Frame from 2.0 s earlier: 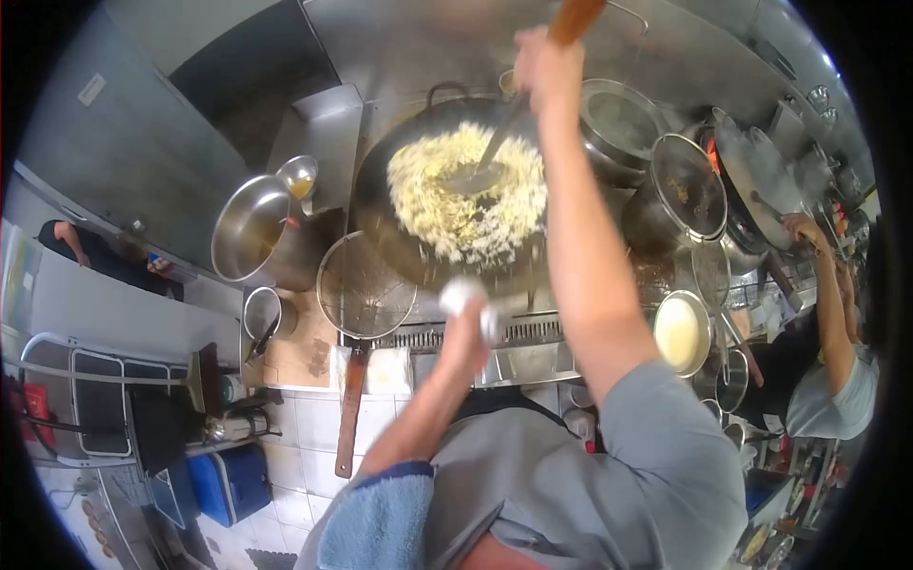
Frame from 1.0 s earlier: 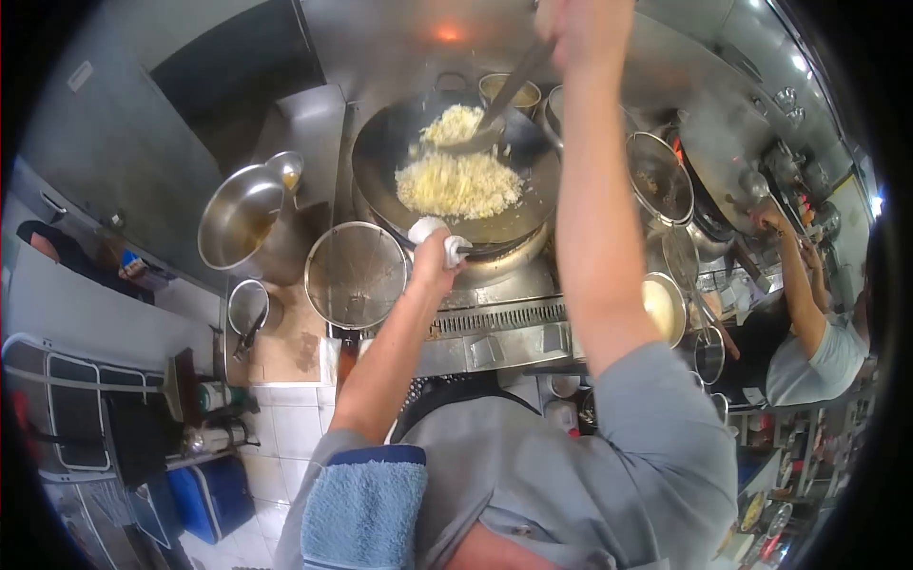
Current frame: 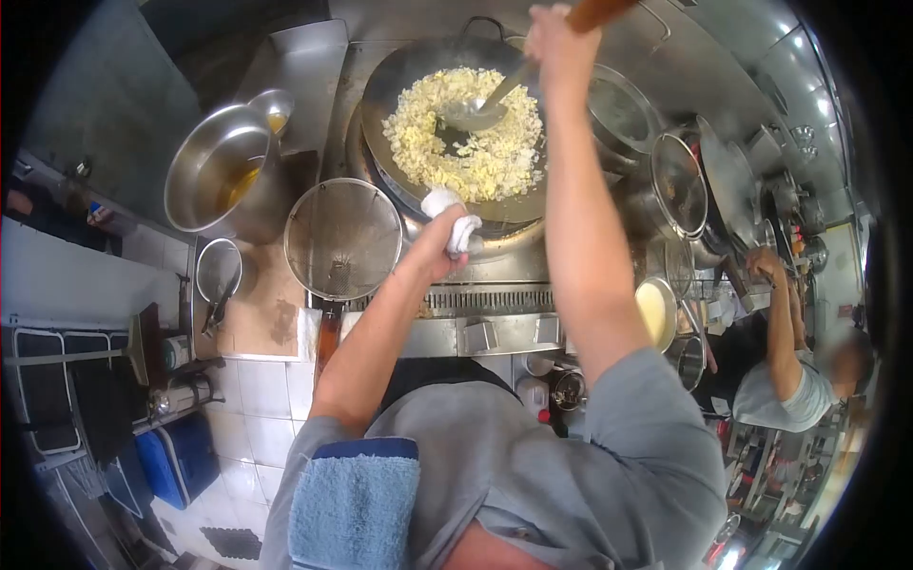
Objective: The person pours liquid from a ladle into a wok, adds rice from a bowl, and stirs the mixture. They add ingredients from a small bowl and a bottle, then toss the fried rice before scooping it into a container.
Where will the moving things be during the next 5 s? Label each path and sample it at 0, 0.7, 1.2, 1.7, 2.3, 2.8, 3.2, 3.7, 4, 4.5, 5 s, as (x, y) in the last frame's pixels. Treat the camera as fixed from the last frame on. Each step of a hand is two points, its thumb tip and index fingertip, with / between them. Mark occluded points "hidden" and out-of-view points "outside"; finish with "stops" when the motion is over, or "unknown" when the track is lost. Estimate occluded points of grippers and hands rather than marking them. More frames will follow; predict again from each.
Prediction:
large black wok with fried rice: (464, 131) (478, 124) (473, 191) (496, 157) (471, 132) (470, 132) (471, 130) (475, 128) (480, 124) (478, 187) (489, 149)
metal ladle with wooden handle: (519, 74) (601, 60) (623, 75) (618, 148) (561, 94) (532, 67) (579, 120) (617, 135) (609, 65) (627, 88) (600, 140)
white folded cloth: (452, 217) (453, 217) (468, 321) (471, 233) (453, 215) (452, 217) (451, 217) (451, 216) (452, 216) (464, 318) (473, 234)
left hand: (467, 214)/(472, 224) (466, 210)/(467, 216) (486, 297)/(484, 285) (484, 251)/(484, 243) (461, 207)/(465, 210) (460, 205)/(466, 212) (457, 208)/(465, 217) (462, 208)/(470, 216) (461, 209)/(465, 214) (475, 291)/(475, 282) (486, 249)/(485, 242)
right hand: (535, 11)/(547, 32) (657, 12)/(665, 29) (655, 3)/(665, 23) (623, 90)/(624, 117) (576, 24)/(592, 46) outside/(578, 14) (610, 44)/(629, 73) (650, 92)/(660, 128) (637, 17)/(648, 39) (661, 15)/(670, 37) (605, 77)/(597, 86)

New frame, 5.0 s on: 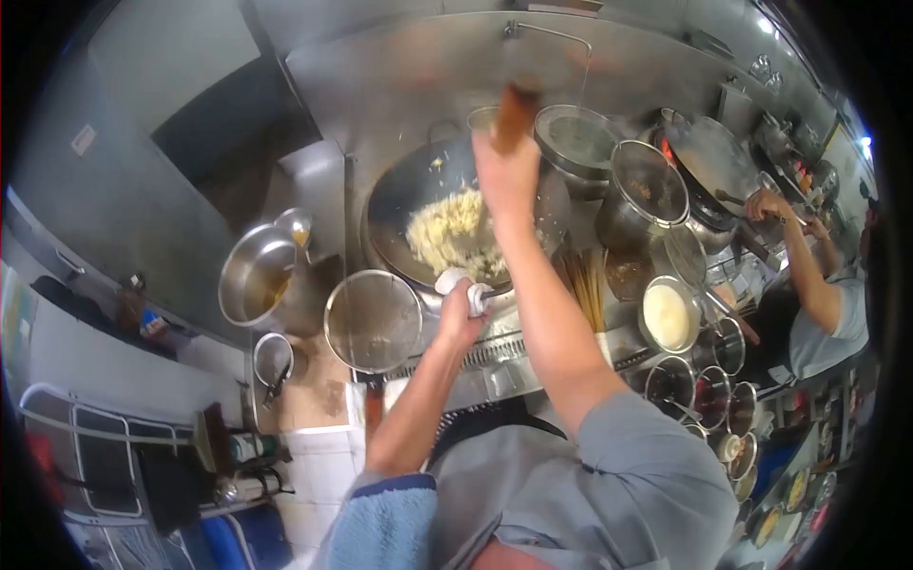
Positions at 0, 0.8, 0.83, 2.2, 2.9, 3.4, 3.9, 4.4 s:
large black wok with fried rice: (456, 217) (448, 207) (449, 207) (446, 205) (450, 199) (457, 240) (458, 214) (459, 221)
metal ladle with wooden handle: (502, 178) (484, 144) (487, 131) (487, 162) (499, 162) (504, 122) (523, 173) (501, 139)
white folded cloth: (464, 288) (449, 279) (449, 279) (449, 280) (454, 280) (470, 351) (457, 309) (464, 316)
left hand: (477, 296)/(476, 292) (451, 270)/(460, 275) (452, 269)/(461, 274) (453, 270)/(462, 276) (464, 275)/(465, 273) (476, 342)/(477, 339) (468, 307)/(464, 293) (469, 312)/(470, 304)
right hand: (483, 132)/(485, 140) (483, 89)/(502, 102) (486, 74)/(505, 86) (493, 124)/(505, 143) (485, 91)/(497, 103) (499, 55)/(502, 65) (504, 113)/(518, 135) (495, 92)/(504, 105)

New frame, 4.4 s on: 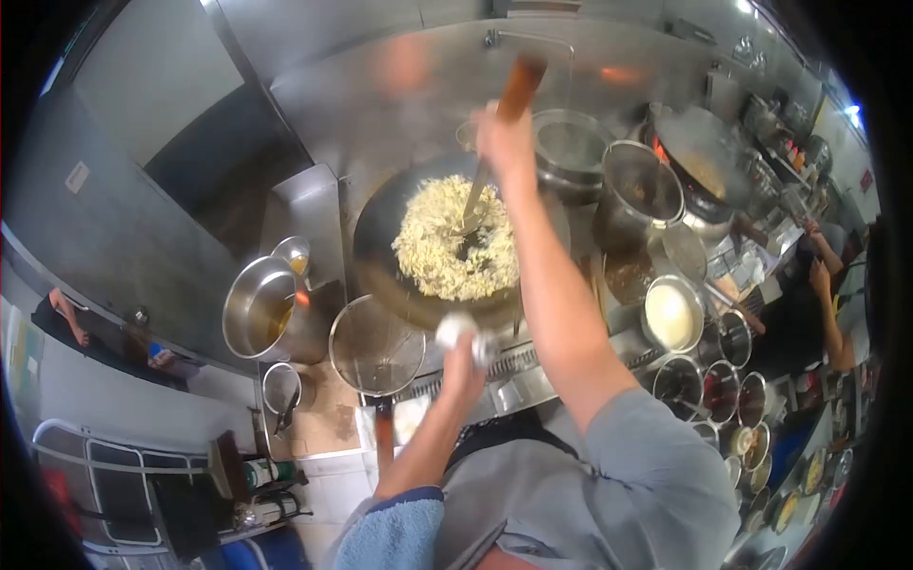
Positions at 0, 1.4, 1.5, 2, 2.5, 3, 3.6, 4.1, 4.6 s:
large black wok with fried rice: (454, 242) (434, 228) (430, 227) (435, 223) (438, 224) (443, 236) (453, 252) (445, 228) (437, 234)
metal ladle with wooden handle: (486, 160) (447, 159) (458, 180) (477, 185) (453, 149) (485, 198) (491, 107) (488, 191) (454, 190)
white folded cloth: (465, 336) (449, 300) (447, 301) (449, 301) (447, 300) (451, 311) (460, 347) (448, 303) (445, 302)
left hand: (470, 333)/(470, 324) (453, 293)/(465, 301) (451, 292)/(462, 298) (453, 294)/(464, 298) (458, 297)/(463, 301) (457, 304)/(460, 300) (467, 341)/(468, 333) (451, 293)/(460, 299) (450, 292)/(458, 297)
right hand: (477, 112)/(487, 125) (449, 86)/(463, 93) (444, 98)/(466, 108) (484, 134)/(500, 148) (448, 89)/(465, 95) (464, 139)/(468, 149) outside/(497, 5) (472, 124)/(496, 134) (424, 89)/(440, 100)

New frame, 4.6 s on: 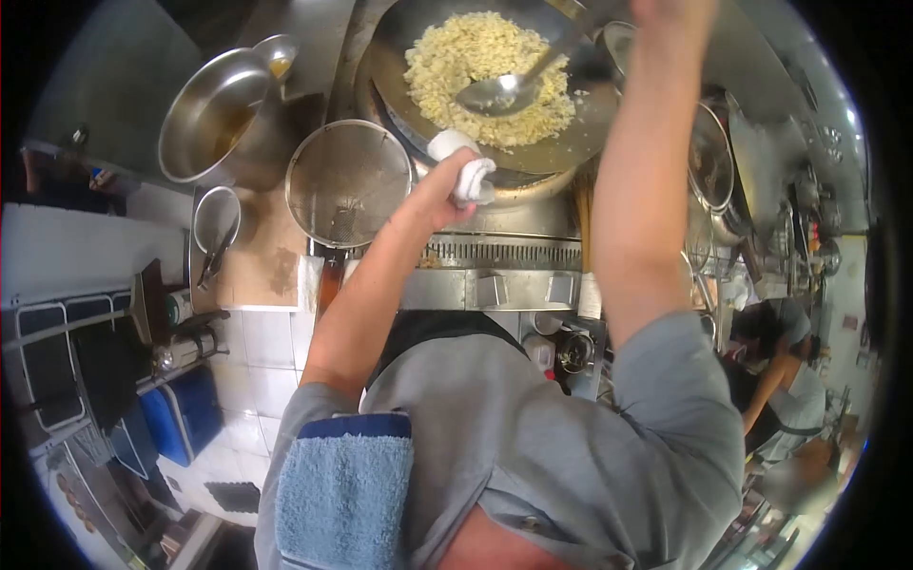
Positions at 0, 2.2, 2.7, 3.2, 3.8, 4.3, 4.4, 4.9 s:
large black wok with fried rice: (489, 78) hidden (501, 84) (491, 79) (494, 69) (495, 71) (493, 83) (512, 131)
metal ladle with wooden handle: (571, 40) hidden (612, 80) (569, 47) (622, 84) (620, 43) (603, 54) (711, 69)
white folded cloth: (464, 162) hidden (464, 160) (463, 164) (463, 163) (467, 161) (473, 174) (477, 277)

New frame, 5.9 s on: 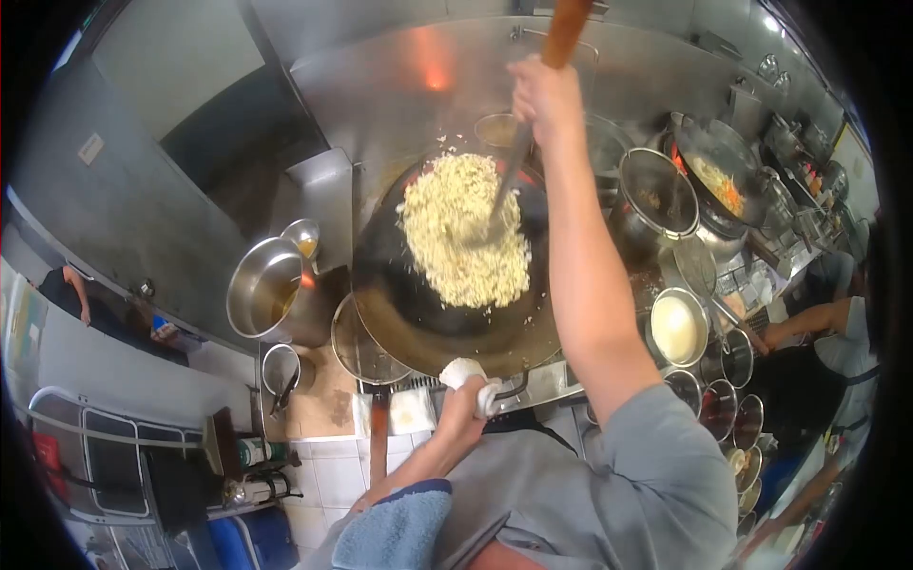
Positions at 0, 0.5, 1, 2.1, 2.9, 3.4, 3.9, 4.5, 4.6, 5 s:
large black wok with fried rice: (459, 271) (453, 235) (446, 225) (449, 221) (457, 227) (461, 262) (452, 218) stops
metal ladle with wooden handle: (518, 150) (506, 103) (482, 166) (490, 151) (501, 194) (503, 126) (515, 172) (476, 186) (458, 177) (501, 188)
white folded cloth: (472, 382) (454, 303) (453, 296) (456, 295) (463, 304) (472, 365) (451, 294) stops
left hand: (476, 359)/(476, 348) (463, 302)/(467, 300) (460, 288)/(471, 298) (463, 289)/(470, 293) (472, 310)/(475, 305) (482, 345)/(479, 335) (455, 285)/(464, 291) stops
right hand: (509, 84)/(528, 93) (510, 1)/(535, 25) (481, 96)/(501, 105) (507, 87)/(523, 104) (495, 127)/(510, 138) (509, 48)/(515, 66) (496, 122)/(517, 131) (459, 120)/(483, 135) (465, 128)/(485, 142) (501, 146)/(517, 167)

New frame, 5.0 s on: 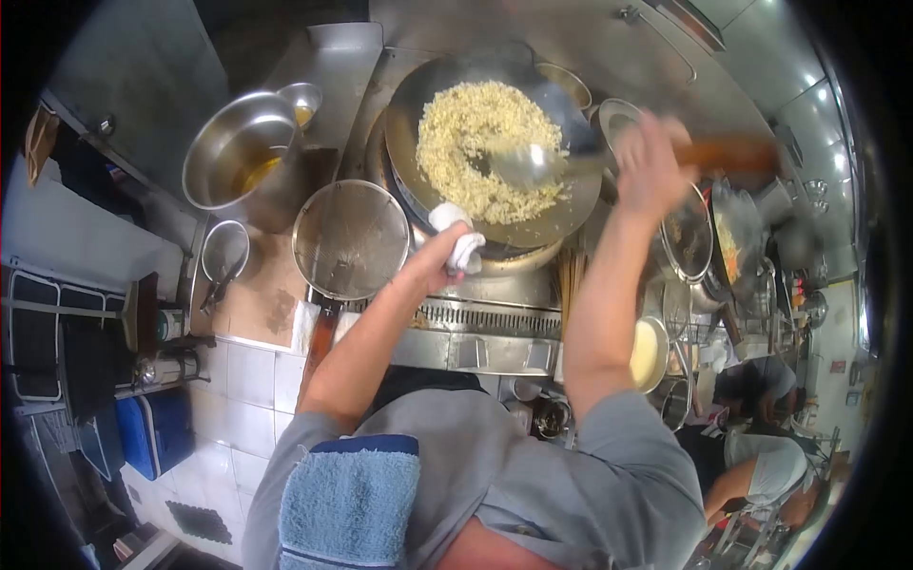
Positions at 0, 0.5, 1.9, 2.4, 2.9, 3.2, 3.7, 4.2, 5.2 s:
large black wok with fried rice: (494, 154) (493, 157) (495, 198) (507, 164) (501, 155) (492, 154) (494, 150) (500, 147) (515, 167)
metal ladle with wooden handle: (605, 161) (578, 107) (662, 195) (687, 120) (604, 122) (564, 105) (581, 151) (604, 90) (609, 173)
white folded cloth: (458, 234) (460, 235) (452, 305) (457, 231) (459, 234) (457, 233) (460, 233) (460, 234) (470, 249)
left hand: (468, 226)/(475, 238) (473, 227)/(475, 233) (468, 293)/(470, 283) (464, 228)/(471, 229) (474, 229)/(478, 237) (467, 225)/(471, 233) (471, 231)/(474, 240) (472, 228)/(474, 235) (483, 264)/(482, 257)
right hand: (631, 121)/(636, 152) (623, 47)/(639, 73) (684, 123)/(692, 146) (771, 52)/(771, 90) (644, 59)/(655, 92) (621, 32)/(632, 57) (604, 113)/(612, 139) (653, 49)/(661, 70) (624, 108)/(627, 132)

